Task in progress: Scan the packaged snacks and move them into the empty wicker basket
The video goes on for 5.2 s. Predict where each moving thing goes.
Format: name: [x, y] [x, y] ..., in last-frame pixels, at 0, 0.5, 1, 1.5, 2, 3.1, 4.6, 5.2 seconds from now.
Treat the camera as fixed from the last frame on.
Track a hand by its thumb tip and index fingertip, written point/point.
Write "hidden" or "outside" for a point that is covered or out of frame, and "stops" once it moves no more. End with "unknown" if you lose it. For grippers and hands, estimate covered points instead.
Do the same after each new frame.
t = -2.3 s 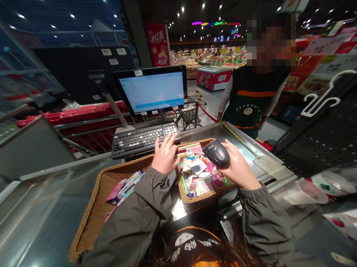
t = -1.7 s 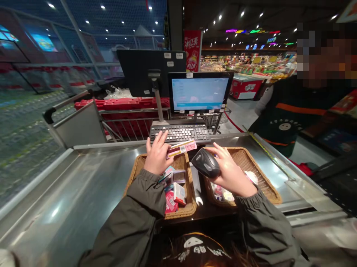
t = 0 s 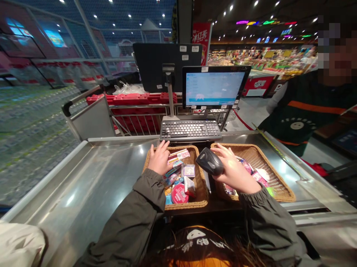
black handheld barcode scanner: [210, 162] [210, 163] [233, 160] [277, 155] [273, 152] [258, 153] [197, 158] [196, 162]
long pink pack with dark and yellow sticks: [177, 156] [176, 163] [174, 165] stops
white box with orange-red edge: [230, 168] [230, 168] [230, 168] [230, 168] [230, 168] [226, 142] [182, 149] [168, 162]
left hand: [170, 162]/[170, 159] [171, 169]/[171, 165] [188, 166]/[187, 159] [231, 173]/[228, 162] [235, 175]/[232, 160] [226, 148]/[225, 131] [178, 159]/[174, 141] [165, 171]/[161, 160]
right hand: [215, 173]/[209, 162] [216, 173]/[209, 161] [236, 170]/[230, 156] [277, 164]/[272, 152] [276, 163]/[269, 151] [259, 160]/[254, 147] [203, 169]/[194, 153] [202, 173]/[194, 162]

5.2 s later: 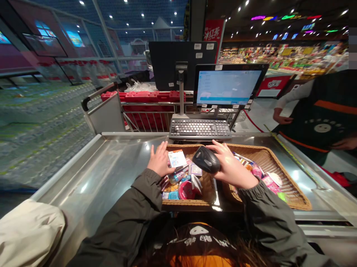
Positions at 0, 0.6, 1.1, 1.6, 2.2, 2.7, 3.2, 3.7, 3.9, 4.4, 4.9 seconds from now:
black handheld barcode scanner: [206, 159] [203, 165] [241, 159] [291, 160] [290, 156] [293, 156] [274, 153] [232, 154] [221, 155] [207, 159] [211, 160]
white box with orange-red edge: [177, 159] [168, 174] stops
small pink and cream rounded packet: hidden hidden hidden hidden hidden [236, 156] [246, 132] [213, 130] [203, 131] [188, 135] [188, 142]
left hand: [174, 167]/[170, 156] [166, 177]/[164, 162] [206, 172]/[205, 157] [236, 173]/[232, 164] [237, 169]/[234, 165] [236, 156]/[235, 159] [234, 132]/[232, 137] [203, 131]/[202, 138] [193, 133]/[193, 139] [179, 136]/[181, 141] [181, 142]/[181, 148]
right hand: [212, 171]/[205, 159] [210, 175]/[202, 162] [245, 170]/[239, 157] [288, 170]/[286, 156] [289, 165]/[285, 152] [292, 166]/[288, 153] [275, 163]/[271, 148] [237, 164]/[231, 151] [225, 165]/[220, 154] [212, 168]/[206, 155] [216, 169]/[210, 156]

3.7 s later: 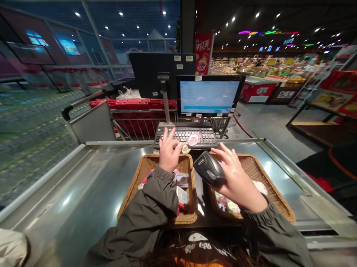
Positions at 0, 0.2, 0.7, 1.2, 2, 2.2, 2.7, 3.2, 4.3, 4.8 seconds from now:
black handheld barcode scanner: [209, 168] [197, 170] [183, 174] [189, 174] [206, 175] [214, 176] [272, 176] [280, 177] [219, 158] [216, 160]
small pink and cream rounded packet: [191, 142] [181, 144] [168, 148] [169, 154] [170, 187] stops
flat pink-edged rectangular packet: hidden hidden hidden hidden hidden hidden hidden [239, 190] [194, 141] [191, 140]
left hand: [181, 143]/[182, 150] [171, 145]/[172, 152] [157, 149]/[160, 154] [160, 155]/[160, 161] [166, 182]/[167, 185] [168, 185]/[169, 184] [221, 189]/[220, 186] [234, 193]/[231, 194] [185, 139]/[183, 143] [181, 138]/[180, 142]
right hand: [214, 179]/[208, 165] [202, 181]/[196, 168] [188, 184]/[182, 170] [193, 185]/[188, 170] [211, 187]/[205, 169] [218, 187]/[212, 169] [271, 190]/[267, 174] [280, 189]/[277, 173] [225, 169]/[217, 153] [220, 172]/[212, 157]

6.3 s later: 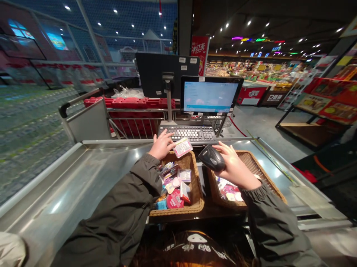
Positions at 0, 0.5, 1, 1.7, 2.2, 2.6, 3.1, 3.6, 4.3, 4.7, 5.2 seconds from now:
black handheld barcode scanner: [211, 158] [197, 165] [190, 169] [254, 168] [265, 167] [264, 167] [262, 163] [243, 161] [209, 164] [198, 166] [193, 168]
flat pink-edged rectangular packet: [182, 148] [161, 165] [156, 167] hidden hidden hidden hidden hidden hidden hidden hidden
slim white pack with blue end: hidden hidden hidden hidden hidden [224, 177] [219, 163] [214, 147] [189, 148] [180, 150] [171, 154]
left hand: [175, 145]/[174, 148] [157, 162]/[155, 166] [156, 162]/[155, 162] [213, 169]/[212, 167] [230, 182]/[232, 185] [230, 180]/[236, 183] [224, 151]/[222, 153] [214, 141]/[212, 146] [184, 145]/[183, 151] [172, 148]/[172, 154] [161, 154]/[162, 159]
right hand: [217, 169]/[209, 155] [201, 176]/[194, 164] [196, 181]/[188, 166] [254, 180]/[251, 164] [264, 177]/[261, 163] [263, 176]/[261, 161] [261, 171]/[259, 159] [246, 170]/[242, 158] [215, 174]/[209, 162] [205, 176]/[197, 164] [199, 178]/[192, 166]

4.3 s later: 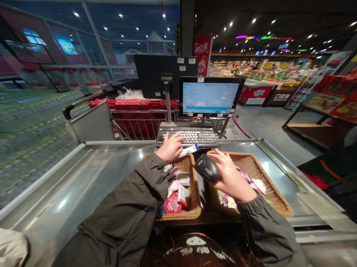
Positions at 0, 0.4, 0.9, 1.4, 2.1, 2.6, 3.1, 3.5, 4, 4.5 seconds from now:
black handheld barcode scanner: [207, 168] [195, 171] [190, 172] [187, 175] [198, 175] [249, 172] [279, 175] [280, 173] [281, 172] [282, 170]
slim white pack with blue end: [189, 151] [179, 152] [170, 156] [163, 165] [168, 168] [156, 171] stops
small pack with brown and yellow bars: hidden hidden hidden hidden hidden hidden [230, 170] [230, 170] [231, 169] [243, 157]
left hand: [182, 148]/[181, 154] [169, 151]/[169, 157] [158, 156]/[159, 162] [153, 165]/[156, 168] [164, 168]/[166, 168] [203, 171]/[202, 170] [226, 173]/[226, 174] [228, 175]/[224, 172] [228, 175]/[226, 168] [234, 154]/[236, 151]
right hand: [213, 179]/[206, 167] [202, 181]/[194, 169] [196, 183]/[189, 170] [193, 186]/[185, 173] [203, 187]/[197, 172] [250, 184]/[247, 168] [278, 185]/[277, 171] [279, 182]/[277, 170] [279, 180]/[276, 168] [283, 179]/[279, 167]

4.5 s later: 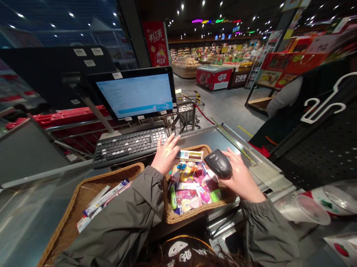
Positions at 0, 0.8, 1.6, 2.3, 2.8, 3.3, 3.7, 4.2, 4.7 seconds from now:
black handheld barcode scanner: [218, 164] [192, 168] [153, 175] [145, 179] [137, 183] [132, 187] [128, 194] [127, 202] [153, 194]
small pack with brown and yellow bars: [191, 156] [172, 135] [144, 146] [135, 152] [126, 156] [117, 164] [118, 185] [123, 189] hidden
left hand: [176, 157]/[179, 153] [152, 138]/[156, 133] [117, 150]/[123, 147] [108, 159]/[114, 153] [97, 163]/[104, 158] [93, 178]/[96, 173] [104, 196]/[107, 190] [116, 199]/[114, 194] [136, 192]/[135, 186]
right hand: [219, 174]/[215, 161] [193, 178]/[189, 162] [158, 185]/[152, 170] [150, 190]/[143, 173] [142, 194]/[134, 176] [138, 200]/[131, 183] [135, 206]/[126, 190] [132, 216]/[128, 197] [157, 207]/[153, 184]

